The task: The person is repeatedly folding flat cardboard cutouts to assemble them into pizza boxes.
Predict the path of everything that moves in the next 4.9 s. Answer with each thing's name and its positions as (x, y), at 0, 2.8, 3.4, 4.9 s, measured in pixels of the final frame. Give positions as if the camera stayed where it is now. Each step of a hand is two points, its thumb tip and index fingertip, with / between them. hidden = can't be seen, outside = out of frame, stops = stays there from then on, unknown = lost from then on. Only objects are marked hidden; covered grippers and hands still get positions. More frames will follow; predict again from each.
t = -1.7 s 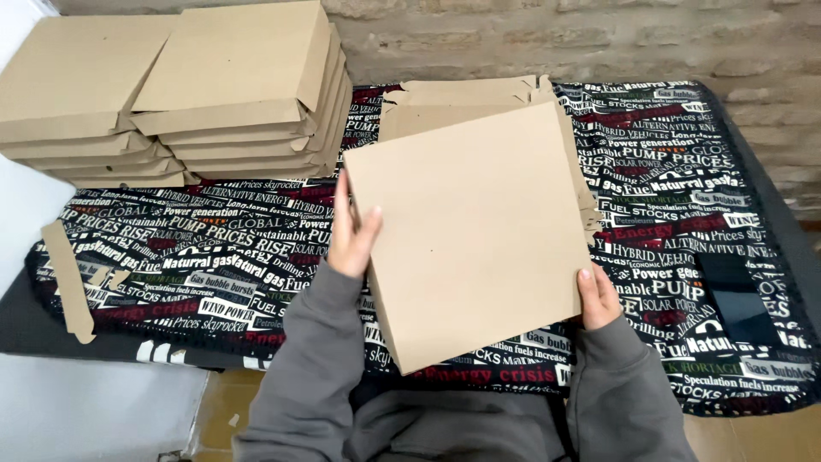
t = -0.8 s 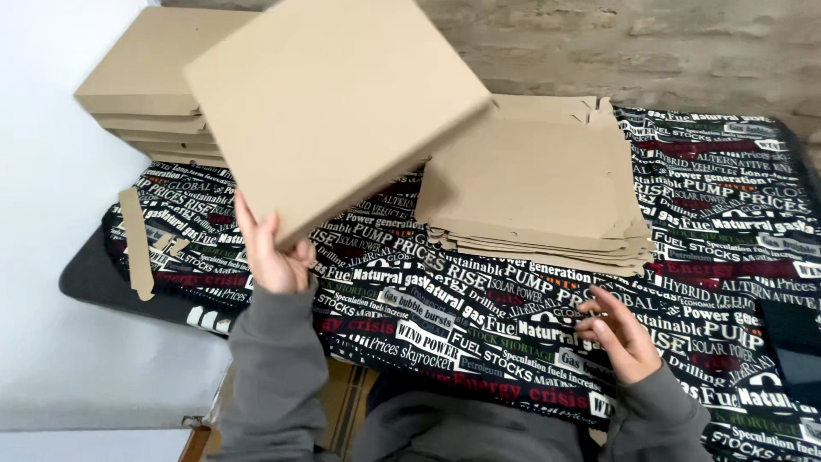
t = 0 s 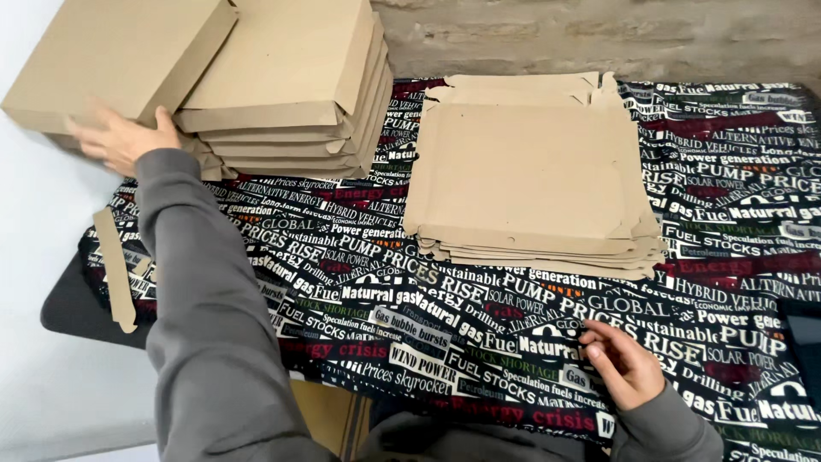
closed cardboard pizza box: (118, 62) (144, 56) stops
left hand: (161, 108)/(89, 109) (195, 32)/outside (421, 238)/(423, 231) (450, 241)/(454, 236)
right hand: (593, 354)/(589, 323) (651, 327)/(657, 308) (530, 258)/(529, 244) (538, 239)/(541, 239)

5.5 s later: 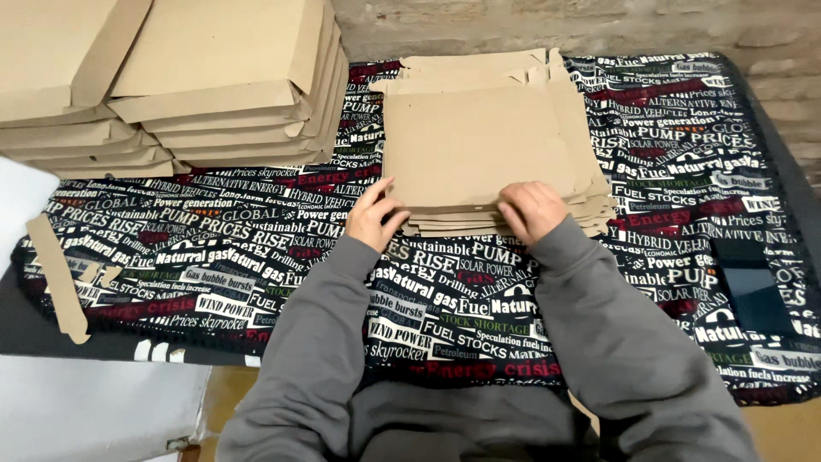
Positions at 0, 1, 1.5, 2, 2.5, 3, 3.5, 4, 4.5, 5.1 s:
cardboard pizza box lid cutout: (477, 146) (460, 148) (460, 160) (451, 156) (456, 157) (454, 159) (478, 224) (471, 234) (482, 239) (475, 241)
left hand: (407, 212)/(402, 203) (371, 211)/(368, 202) (370, 214)/(370, 200) (508, 254)/(493, 232) (518, 241)/(503, 247) (516, 248)/(498, 250) (573, 383)/(542, 350) (385, 163)/(372, 147) (389, 176)/(400, 151) (380, 176)/(383, 145)
right hand: (499, 205)/(500, 197) (551, 182)/(550, 179) (543, 203)/(539, 189) (524, 221)/(523, 215) (518, 220)/(520, 216) (529, 199)/(529, 179) (591, 165)/(588, 158) (610, 161)/(614, 154) (613, 156)/(614, 159) (589, 156)/(583, 149)

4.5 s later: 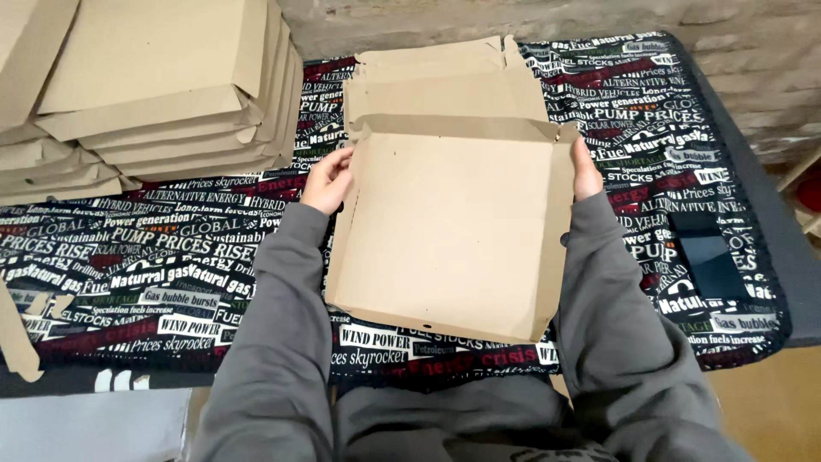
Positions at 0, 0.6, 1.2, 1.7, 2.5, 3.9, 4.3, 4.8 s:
cardboard pizza box lid cutout: (452, 228) (445, 231) (439, 240) (435, 239) (438, 243) (252, 57) (152, 46) (159, 45)
left hand: (352, 172)/(361, 146) (343, 173)/(343, 141) (352, 162)/(353, 135) (352, 170)/(357, 130) (350, 174)/(354, 124) (235, 152)/(221, 129) (232, 108)/(174, 122) (372, 220)/(370, 197)
right hand: (570, 136)/(572, 140) (547, 138)/(541, 131) (550, 146)/(532, 138) (545, 146)/(527, 133) (554, 146)/(533, 147) (595, 130)/(568, 132) (565, 138)/(547, 137) (483, 211)/(482, 190)

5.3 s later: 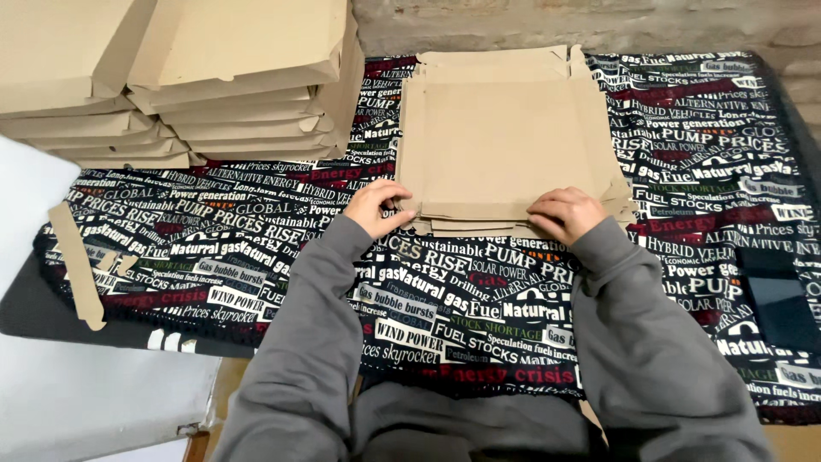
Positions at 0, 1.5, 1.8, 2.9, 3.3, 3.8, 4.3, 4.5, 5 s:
cardboard pizza box base cutout: (505, 146) (511, 140) (507, 140) (514, 137) (471, 154) (468, 157) (467, 157) (467, 156) (460, 155)
left hand: (412, 213)/(408, 195) (420, 202)/(419, 199) (418, 198)/(417, 197) (421, 192)/(417, 189) (359, 187)/(358, 179) (477, 241)/(469, 218) (505, 263)/(491, 257) (507, 262)/(494, 254) (504, 250)/(486, 239)
right hand: (530, 217)/(529, 208) (533, 197)/(536, 198) (536, 194)/(540, 196) (571, 178)/(573, 165) (552, 203)/(544, 182) (520, 230)/(528, 206) (514, 223)/(531, 206) (516, 221)/(533, 205) (503, 230)/(512, 215)

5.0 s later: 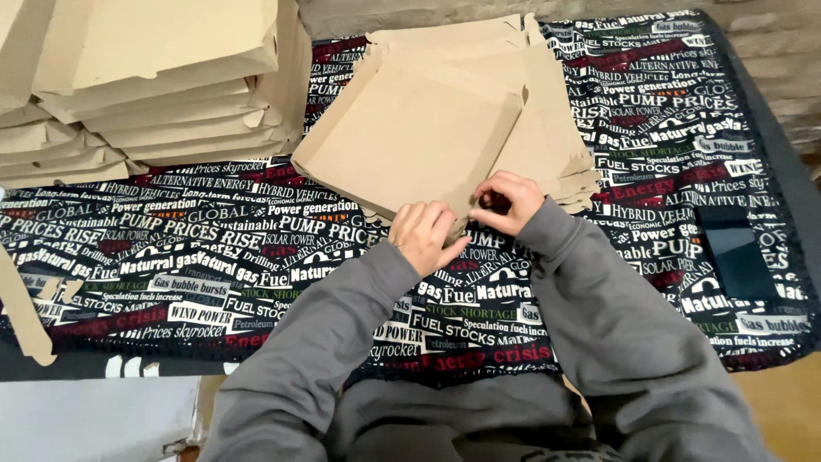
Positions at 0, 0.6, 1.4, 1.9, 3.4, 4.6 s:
cardboard pizza box lid cutout: (162, 33) (162, 33) (162, 33) (169, 11) (525, 162) (475, 188)
cardboard pizza box base cutout: (410, 141) (454, 165) (474, 197) (481, 182) (392, 156) hidden
left hand: (468, 234)/(450, 224) (482, 278)/(469, 271) (333, 186)/(328, 163) (298, 80)/(276, 26) (402, 226)/(383, 198) (368, 206)/(364, 187)
right hand: (467, 213)/(475, 197) (562, 133)/(579, 122) (584, 132)/(598, 124) (563, 156)/(592, 118) (601, 259)/(610, 241) (589, 276)/(591, 248)

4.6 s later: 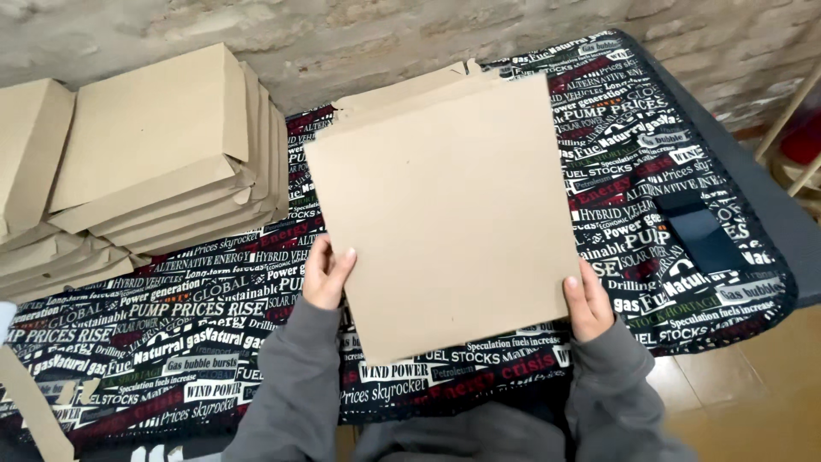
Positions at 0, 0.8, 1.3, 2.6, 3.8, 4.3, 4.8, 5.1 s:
cardboard pizza box lid cutout: (446, 216) (426, 256) (424, 261) (494, 270) (189, 138) (126, 131) (119, 117) (121, 119)
left hand: (354, 250)/(348, 234) (305, 210)/(307, 188) (301, 207)/(299, 176) (390, 336)/(375, 264) (77, 248)/(99, 209) (40, 200)/outside (211, 142)/(165, 144) (330, 231)/(328, 202)
right hand: (569, 275)/(566, 249) (546, 293)/(534, 269) (553, 292)/(547, 260) (622, 197)/(621, 188) (576, 237)/(565, 219) (563, 265)/(555, 249) (554, 272)/(548, 256) (554, 274)/(547, 260)

